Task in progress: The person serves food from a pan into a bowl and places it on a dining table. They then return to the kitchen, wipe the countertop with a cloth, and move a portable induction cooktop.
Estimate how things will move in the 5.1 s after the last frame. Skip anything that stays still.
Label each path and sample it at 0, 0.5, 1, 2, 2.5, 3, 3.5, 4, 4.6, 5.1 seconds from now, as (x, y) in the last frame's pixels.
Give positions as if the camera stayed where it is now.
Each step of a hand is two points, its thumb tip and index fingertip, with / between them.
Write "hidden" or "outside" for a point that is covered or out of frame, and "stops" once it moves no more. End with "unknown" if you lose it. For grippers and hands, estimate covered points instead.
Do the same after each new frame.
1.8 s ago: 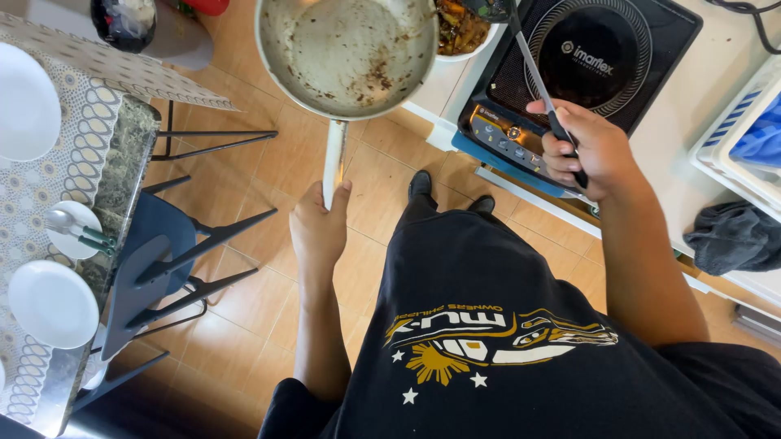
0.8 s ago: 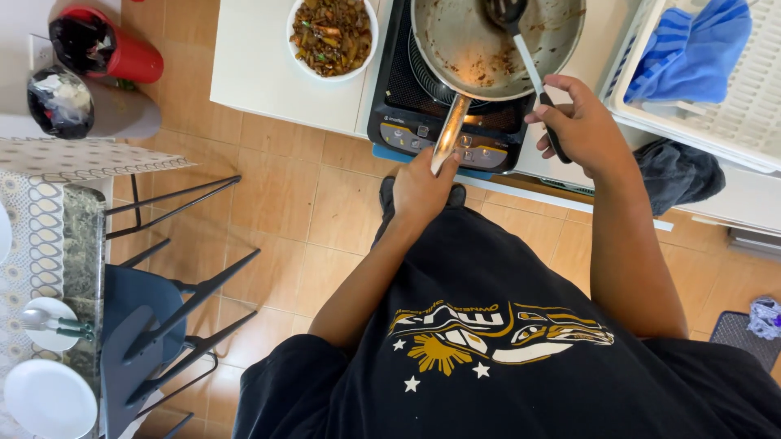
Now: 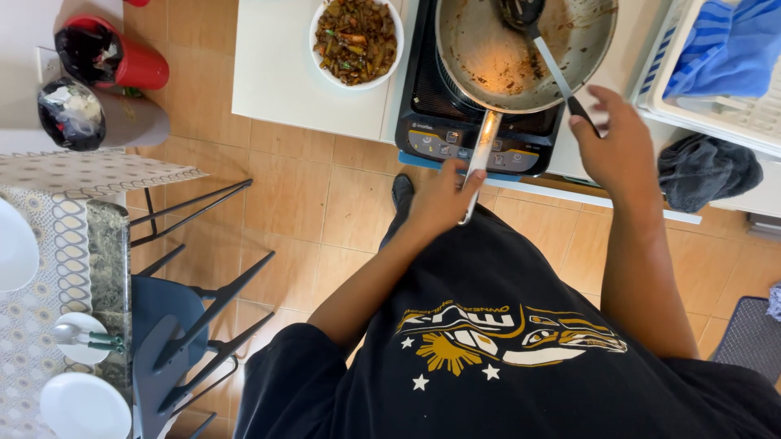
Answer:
steel frying pan: (525, 34) (565, 27) (565, 27) (565, 27) (565, 27) (565, 27) hidden hidden hidden hidden
black-handled serving spoon: (552, 66) (592, 61) (592, 61) (592, 61) (592, 61) hidden hidden hidden hidden hidden
white bowl of stir-fry: (356, 39) (356, 39) (377, 38) (353, 119) (393, 278) (396, 382) (337, 422) (307, 402) (309, 384) (280, 401)
left hand: (480, 173)/(462, 166) (285, 32)/(290, 37) (326, 0)/(338, 9) (297, 125)/(313, 113) (356, 293)/(361, 272) (374, 399)/(379, 376) (321, 435)/(329, 412) (297, 417)/(307, 399) (307, 398)/(313, 388) (281, 419)/(292, 399)
right hand: (575, 120)/(594, 89) (411, 71)/(418, 37) (397, 12)/(419, 5) (378, 67)/(381, 78) (393, 239)/(399, 239) (390, 345)/(400, 337) (334, 381)/(344, 372) (303, 366)/(310, 361) (305, 356)/(312, 352) (269, 373)/(282, 367)

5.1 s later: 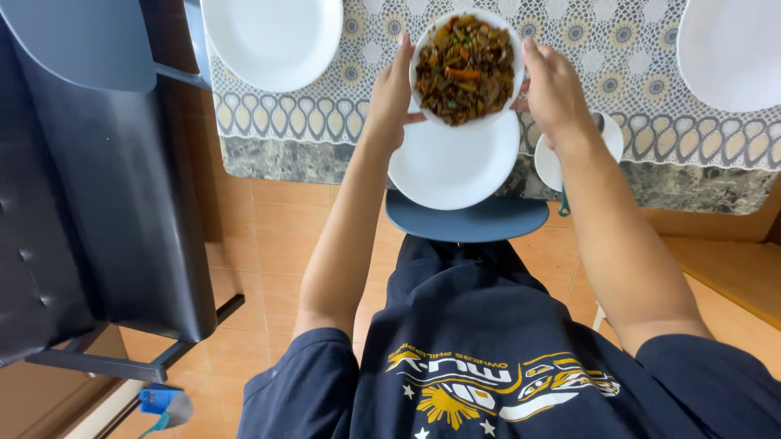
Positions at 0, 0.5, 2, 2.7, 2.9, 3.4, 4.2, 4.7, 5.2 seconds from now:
white bowl of stir-fry: (465, 68) (427, 85) (366, 3) (366, 3) (366, 3) hidden hidden hidden hidden
round white dinner plate: (453, 146) (453, 146) (432, 149) (377, 112) (303, 125) stops
white saucer with fork and spoon: (578, 152) (578, 152) (578, 152) (578, 152) (578, 152) (436, 104) (405, 159) stops
large white scalloped plate: (735, 46) (735, 46) (735, 46) (735, 46) (735, 46) (735, 46) (564, 53) (550, 60) (623, 46)
left hand: (405, 45)/(413, 49) (379, 61)/(391, 59) (384, 167)/(366, 148) (374, 146)/(352, 129) (426, 166)/(412, 148) (420, 126)/(396, 106) (449, 138)/(426, 109) (449, 163)/(433, 132) (272, 110)/(254, 97)
right hand: (532, 43)/(510, 60) (483, 42)/(468, 57) (483, 172)/(495, 166) (475, 118)/(476, 110) (511, 109)/(515, 103) (473, 123)/(477, 118) (589, 114)/(584, 114) (561, 130)/(563, 127) (533, 148)/(524, 148)

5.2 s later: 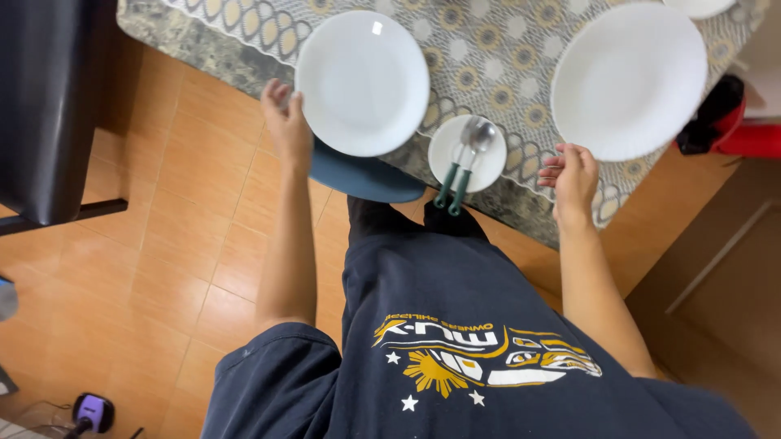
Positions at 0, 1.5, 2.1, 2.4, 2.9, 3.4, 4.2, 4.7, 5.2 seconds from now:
blue plastic chair: (364, 174) (364, 174) (329, 152) (311, 122) (336, 154) (495, 177) stops
blue plastic chair: outside outside outside outside outside outside outside outside (160, 57)
left hand: (297, 93)/(276, 79) (307, 177)/(291, 171) (303, 132)/(289, 124) (300, 120)/(277, 110) (311, 127)/(292, 117) (291, 196)/(280, 179) (284, 154)/(265, 134) (248, 147)/(230, 131) (204, 77)/(187, 58)
right hand: (570, 147)/(558, 148) (401, 207)/(398, 229) (405, 152)/(397, 155) (392, 136)/(385, 136) (412, 144)/(400, 147) (341, 212)/(339, 220) (314, 159)/(316, 166) (273, 152)/(280, 151) (238, 116)/(249, 121)

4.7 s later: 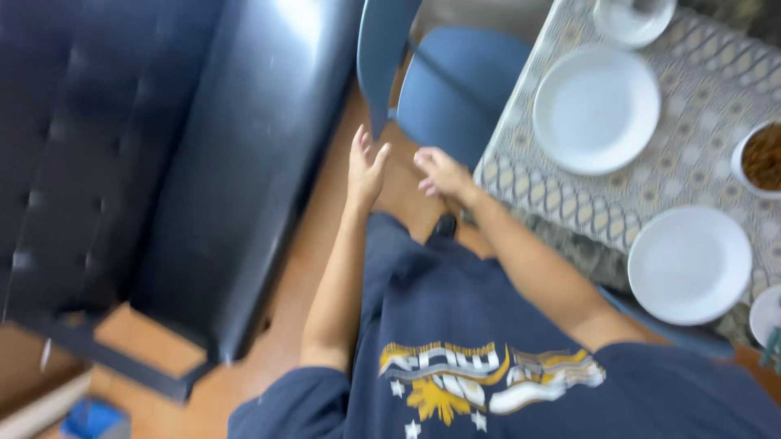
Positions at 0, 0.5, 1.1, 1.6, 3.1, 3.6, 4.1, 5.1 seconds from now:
blue plastic chair: (445, 85) (406, 32) outside outside outside outside outside hidden
left hand: (387, 151)/(362, 131) (342, 60)/(322, 40) outside outside (515, 166)/(522, 125) outside/(677, 418) outside outside
right hand: (419, 158)/(418, 158) (368, 114)/(372, 124) (369, 51)/(365, 51) (416, 72)/(409, 86) (550, 254)/(535, 241) outside outside outside

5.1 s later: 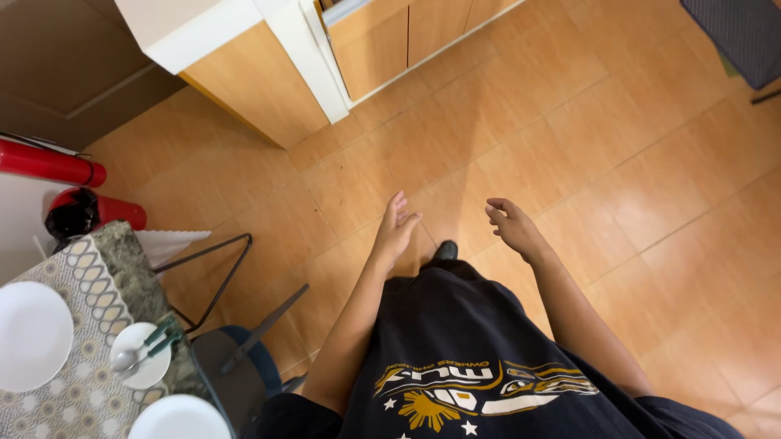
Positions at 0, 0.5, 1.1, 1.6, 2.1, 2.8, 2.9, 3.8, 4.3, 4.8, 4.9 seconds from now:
wooden kitchen drawer with metal edge: (372, 10) (372, 10) (372, 10) outside hidden hidden hidden hidden hidden hidden hidden
left hand: (418, 213)/(400, 192) (406, 75)/(404, 86) (367, 13)/(388, 27) outside outside outside outside outside outside outside outside/(268, 10)
right hand: (491, 208)/(491, 203) (490, 51)/(488, 65) outside outside outside outside outside outside outside outside outside

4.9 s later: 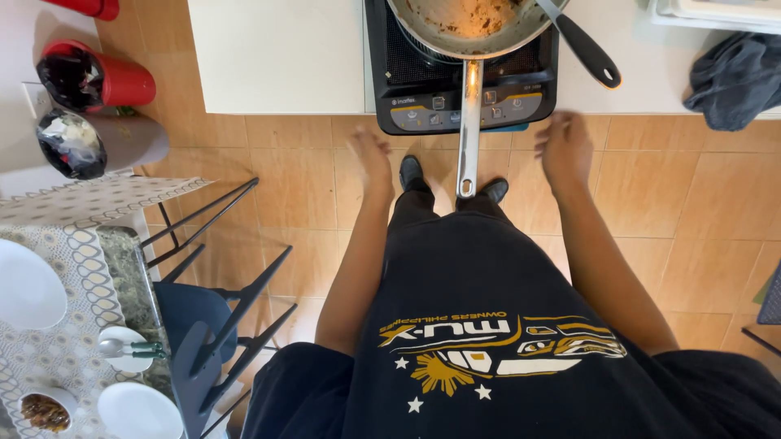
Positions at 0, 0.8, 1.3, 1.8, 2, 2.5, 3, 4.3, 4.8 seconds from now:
black portable induction cooktop: (464, 63) (464, 63) (468, 64) (475, 67) (475, 67) (475, 67) (466, 47) (463, 70) (462, 56)
blue mat: (506, 129) (506, 129) (506, 129) (506, 129) (474, 124) (494, 120) (530, 124) (530, 124) hidden
left hand: (361, 126)/(371, 130) (355, 107)/(358, 103) (380, 62)/(378, 46) (380, 109)/(379, 106) (390, 108)/(399, 107) (384, 109)/(389, 103) (375, 68)/(374, 51) (366, 101)/(372, 89) (374, 73)/(380, 63)
right hand: (555, 113)/(548, 111) (554, 109)/(544, 111) (561, 74)/(554, 73) (534, 117)/(518, 114) (535, 111)/(524, 118) (550, 109)/(541, 111) (555, 58)/(543, 56) (570, 74)/(547, 83) (564, 39)/(539, 57)

